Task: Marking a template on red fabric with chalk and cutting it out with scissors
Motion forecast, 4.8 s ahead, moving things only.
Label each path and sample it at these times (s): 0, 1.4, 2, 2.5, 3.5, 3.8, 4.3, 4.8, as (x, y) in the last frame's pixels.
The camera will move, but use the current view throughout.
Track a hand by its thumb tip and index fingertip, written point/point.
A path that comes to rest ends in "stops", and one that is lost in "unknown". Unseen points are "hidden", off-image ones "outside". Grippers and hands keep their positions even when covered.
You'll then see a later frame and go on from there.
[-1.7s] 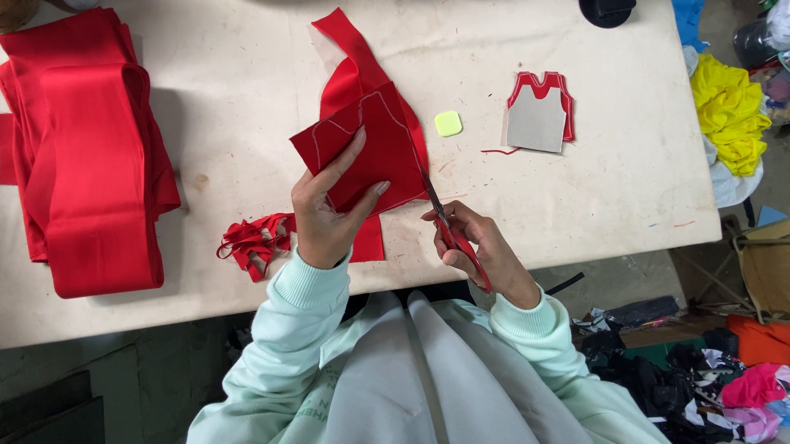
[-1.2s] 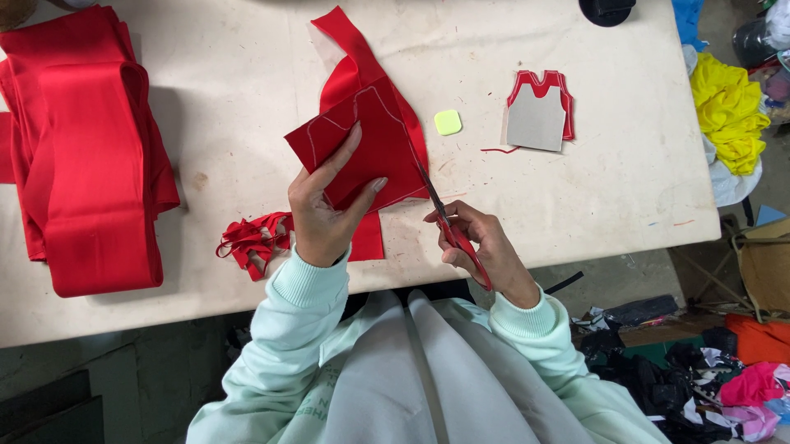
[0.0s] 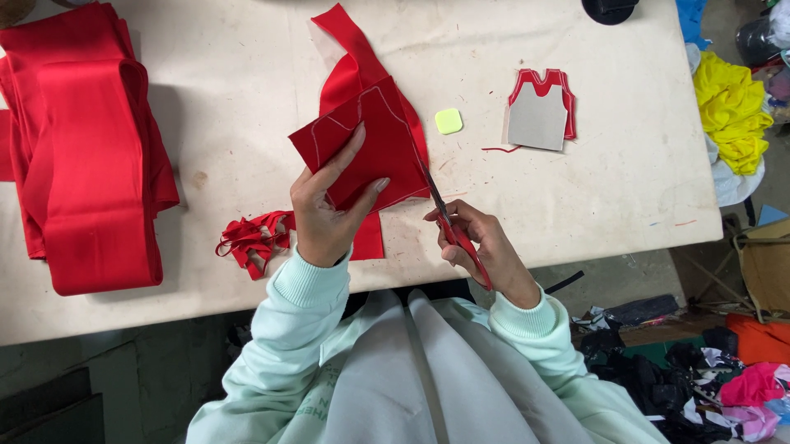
chalk-marked red fabric piece: (364, 148) (369, 151) (369, 150) (376, 153) (378, 158) stops
left hand: (385, 177)/(363, 134) (391, 182)/(371, 135) (391, 181)/(371, 134) (395, 185)/(375, 138) (402, 191)/(380, 142) stops

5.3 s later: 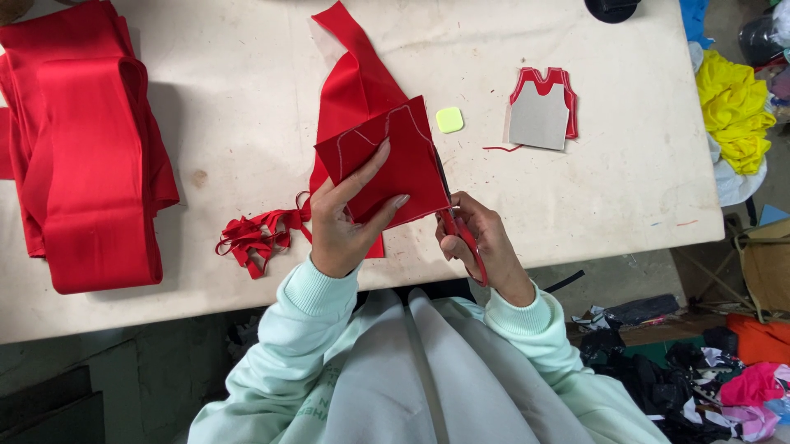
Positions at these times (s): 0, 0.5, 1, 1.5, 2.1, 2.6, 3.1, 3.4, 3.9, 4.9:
left hand: (405, 197)/(386, 147) (405, 197)/(386, 149) (410, 202)/(391, 154) stops

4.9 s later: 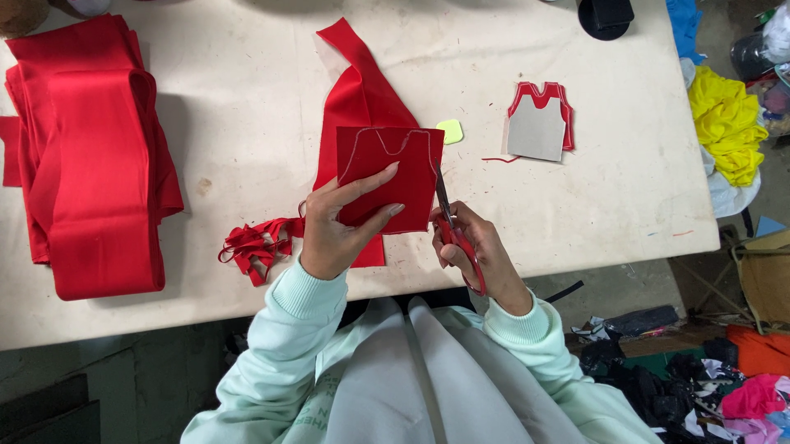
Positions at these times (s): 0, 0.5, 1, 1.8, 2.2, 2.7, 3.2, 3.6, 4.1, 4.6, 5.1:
chalk-marked red fabric piece: (388, 179) (387, 179) (390, 182) (388, 181) (386, 180) (389, 182) (387, 183) (391, 186) (391, 186) (399, 190) (400, 193)
left hand: (402, 209)/(397, 170) (402, 209)/(396, 170) (406, 214)/(400, 174) (399, 212)/(395, 174) (396, 213)/(394, 174) (397, 216)/(397, 176) (398, 214)/(395, 172) (401, 216)/(401, 174) (403, 216)/(401, 172) (411, 222)/(407, 178) (413, 222)/(407, 177)

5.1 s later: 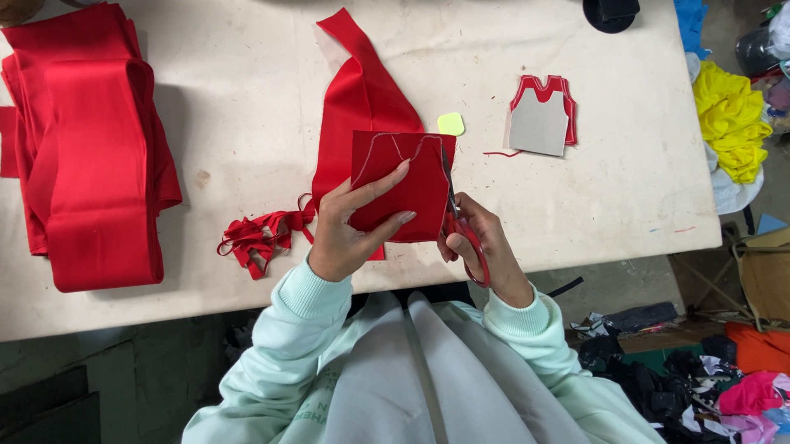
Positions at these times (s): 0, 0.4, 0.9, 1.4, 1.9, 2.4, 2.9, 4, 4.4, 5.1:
chalk-marked red fabric piece: (401, 186) (400, 189) (402, 192) (402, 193) (407, 196) (408, 196) (410, 199) (404, 176) (393, 171) (391, 172)
left hand: (414, 216)/(409, 170) (414, 217)/(406, 172) (418, 219)/(409, 174) (419, 222)/(410, 177) (422, 223)/(415, 178) (422, 223)/(415, 180) (423, 227)/(419, 185) (390, 191)/(387, 163) (408, 203)/(389, 168) (409, 211)/(393, 176)
right hand: (445, 241)/(435, 224) (443, 237)/(430, 221) (444, 234)/(427, 218) (441, 232)/(428, 216) (445, 230)/(426, 216) (443, 226)/(429, 216) (444, 226)/(429, 213) (433, 219)/(432, 207) (443, 230)/(426, 210) (454, 229)/(433, 203)

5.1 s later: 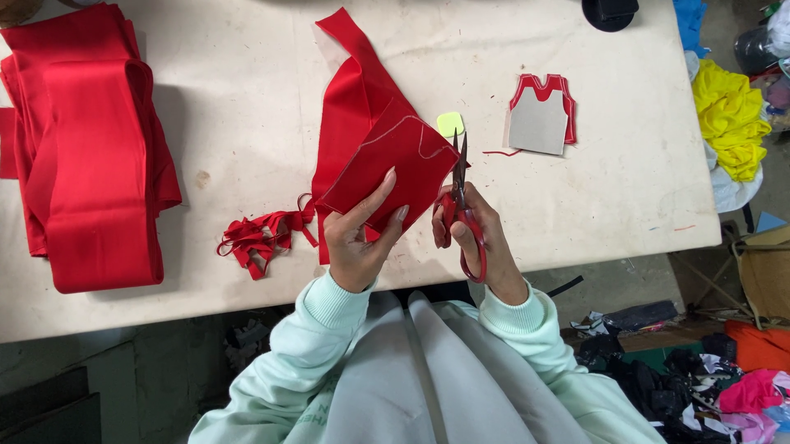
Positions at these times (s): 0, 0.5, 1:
chalk-marked red fabric piece: (389, 170) (383, 170) (371, 164)
left hand: (407, 209)/(391, 174) (402, 205)/(384, 169) (388, 192)/(366, 149)
right hand: (453, 227)/(432, 202) (449, 231)/(432, 204) (444, 242)/(431, 215)

